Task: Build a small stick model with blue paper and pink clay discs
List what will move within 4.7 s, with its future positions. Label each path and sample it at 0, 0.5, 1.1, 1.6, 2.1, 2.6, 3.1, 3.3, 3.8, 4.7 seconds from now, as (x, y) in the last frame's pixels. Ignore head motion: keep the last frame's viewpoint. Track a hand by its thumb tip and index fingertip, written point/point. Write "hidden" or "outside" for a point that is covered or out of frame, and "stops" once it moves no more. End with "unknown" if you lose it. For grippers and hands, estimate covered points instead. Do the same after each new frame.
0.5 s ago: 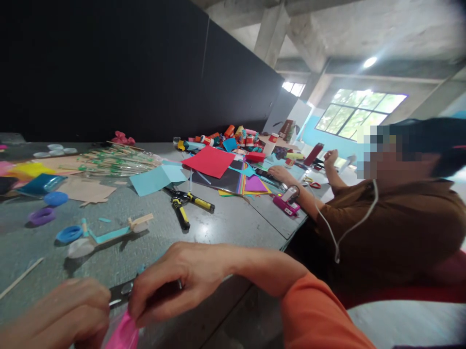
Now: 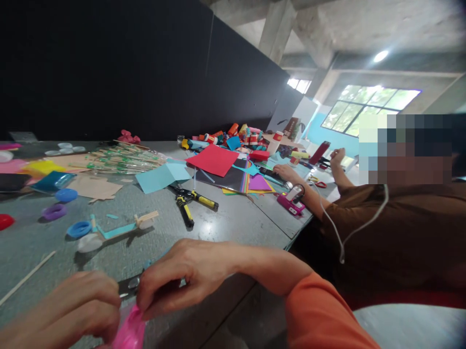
pink clay in clear plastic packet: (130, 330) (121, 346) (115, 303) (97, 304) (100, 302) (95, 303) (103, 300) (105, 303) (92, 296) (95, 310)
right hand: (146, 336)/(149, 321) (143, 324)/(151, 317) (145, 297)/(145, 294) (133, 290)/(129, 284) (128, 296)/(130, 284) (131, 288)/(126, 275) (122, 300)/(120, 287) (126, 300)/(122, 294) (130, 287)/(126, 274) (140, 293)/(139, 294)

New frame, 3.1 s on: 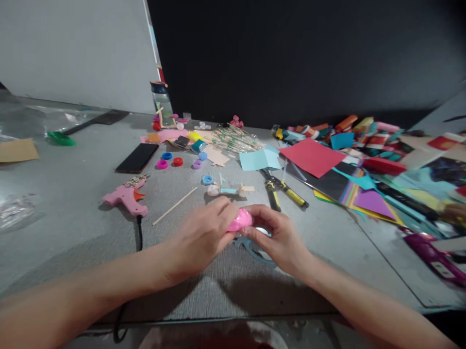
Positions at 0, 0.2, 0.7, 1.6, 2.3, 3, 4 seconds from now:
pink clay in clear plastic packet: (237, 222) (237, 225) (235, 216) (236, 225) (234, 214) (214, 185) (190, 184)
small lump of pink clay: hidden hidden hidden (260, 226) (260, 197) (289, 188) (240, 213)
left hand: (235, 228)/(235, 223) (234, 228)/(236, 223) (232, 221)/(234, 217) (243, 230)/(240, 227) (243, 224)/(238, 222) (222, 188)/(213, 190) (244, 199)/(247, 202)
right hand: (241, 230)/(239, 221) (241, 231)/(239, 226) (247, 225)/(245, 214) (250, 233)/(251, 233) (249, 216)/(251, 190) (289, 180)/(284, 184) (262, 217)/(260, 187)

